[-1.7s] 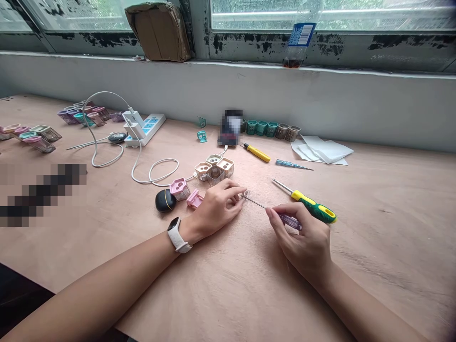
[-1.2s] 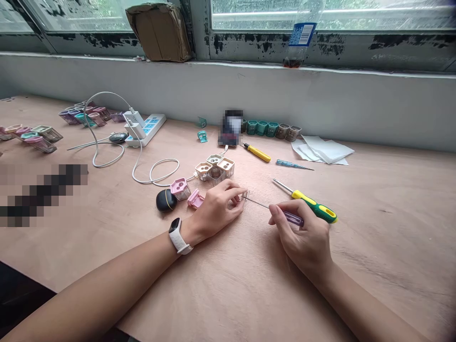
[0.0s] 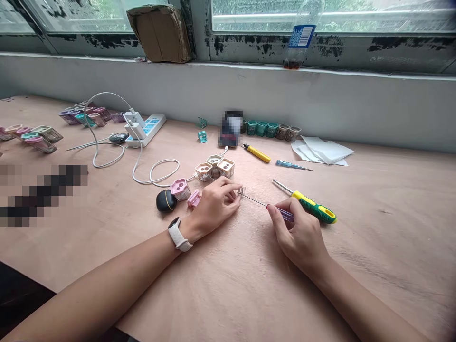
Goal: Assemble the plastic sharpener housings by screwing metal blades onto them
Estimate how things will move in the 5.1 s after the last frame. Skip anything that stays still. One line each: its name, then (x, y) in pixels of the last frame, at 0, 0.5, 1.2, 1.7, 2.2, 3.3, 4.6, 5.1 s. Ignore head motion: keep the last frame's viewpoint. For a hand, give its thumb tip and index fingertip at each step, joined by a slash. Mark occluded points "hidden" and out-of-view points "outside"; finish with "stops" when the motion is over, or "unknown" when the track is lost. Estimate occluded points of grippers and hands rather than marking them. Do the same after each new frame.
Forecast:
right hand: (270, 207)/(276, 215) (270, 207)/(276, 215) (269, 210)/(276, 214) (270, 209)/(278, 218) (270, 207)/(279, 218) (270, 208)/(275, 210) (269, 207)/(280, 227) (268, 208)/(272, 214)

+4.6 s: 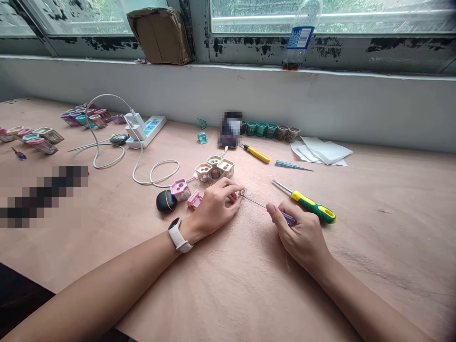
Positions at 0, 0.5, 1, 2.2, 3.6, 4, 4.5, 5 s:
purple-handled screwdriver: (274, 210) (274, 210) (276, 212) (281, 211) (280, 212) (279, 212) (282, 213) (289, 199)
small metal blade insert: (243, 193) (243, 193) (243, 194) (246, 197) (245, 198) (245, 199) (247, 202) (248, 203)
left hand: (240, 196)/(249, 190) (241, 198)/(249, 191) (241, 198)/(249, 191) (242, 200)/(251, 192) (242, 201)/(247, 194) (243, 200)/(246, 196) (244, 205)/(250, 197) (243, 200)/(248, 186)
right hand: (268, 207)/(280, 227) (268, 208)/(272, 214) (270, 210)/(274, 212) (273, 205)/(277, 212) (276, 203)/(280, 216) (274, 203)/(280, 217) (277, 202)/(280, 215) (283, 195)/(285, 201)

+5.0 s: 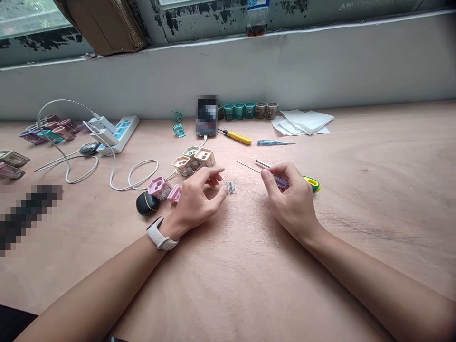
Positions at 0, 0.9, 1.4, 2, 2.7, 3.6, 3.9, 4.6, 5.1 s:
purple-handled screwdriver: (266, 175) (237, 211) (249, 188) (245, 189) stops
small metal blade insert: (231, 188) (231, 188) (231, 188) (228, 219) (237, 199) (236, 201) (236, 203) hidden hidden
pink sharpener lid: (174, 194) (180, 196) (184, 197) (224, 189) (223, 199) (228, 201) (227, 201) stops
left hand: (225, 186)/(228, 171) (185, 177)/(183, 176) (188, 196)/(188, 194) (227, 186)/(229, 183) (223, 205)/(236, 180) (228, 209)/(239, 194) (227, 208)/(237, 191) (232, 207)/(234, 188) (226, 206)/(240, 184)
right hand: (263, 172)/(266, 178) (242, 207)/(239, 208) (251, 189)/(248, 191) (238, 222)/(222, 218) (238, 206)/(234, 194) (234, 207)/(233, 199) (233, 208)/(233, 200) (234, 199)/(234, 209) (232, 202)/(236, 189)

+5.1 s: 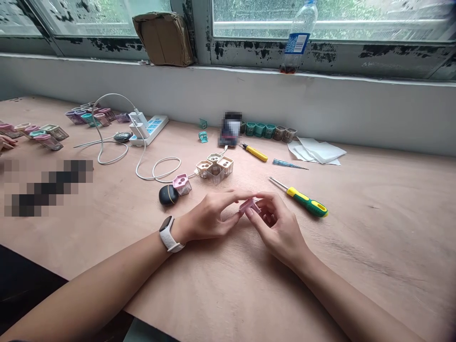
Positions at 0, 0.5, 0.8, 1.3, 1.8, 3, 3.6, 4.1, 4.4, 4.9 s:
pink sharpener lid: (247, 205) (247, 205) (248, 203) (263, 197) (238, 213) (240, 216) (230, 200) (208, 176) (209, 176) (241, 172)
clear sharpener container: (215, 174) (215, 174) (214, 174) (241, 215) (238, 221) (239, 225) (229, 210) (208, 184) (209, 185) hidden
cluster of beige sharpeners: (215, 165) (215, 165) (215, 165) (215, 165) (215, 165) (215, 165) (215, 165) (215, 165) (223, 165) (231, 162)
left hand: (242, 213)/(260, 195) (225, 194)/(243, 182) (218, 180)/(216, 176) (242, 225)/(258, 192) (234, 230)/(257, 184) (237, 231)/(260, 185) (234, 210)/(251, 183) (217, 185)/(215, 157) (220, 191)/(221, 155) (238, 175)/(243, 160)
right hand: (248, 210)/(251, 199) (251, 207)/(250, 195) (252, 206)/(250, 196) (265, 205)/(269, 192) (249, 216)/(240, 206) (242, 224)/(235, 207) (251, 216)/(248, 197) (251, 214)/(248, 200) (252, 213)/(248, 200) (249, 213)/(244, 204)

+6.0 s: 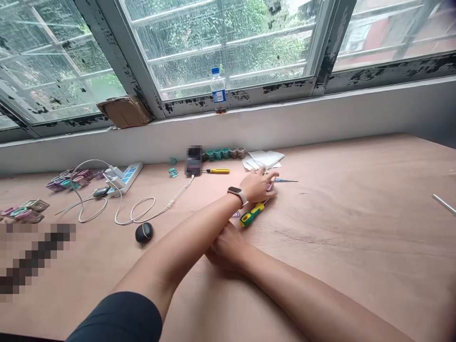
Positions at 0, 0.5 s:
left hand: (276, 192)/(277, 176) (281, 177)/(274, 160)

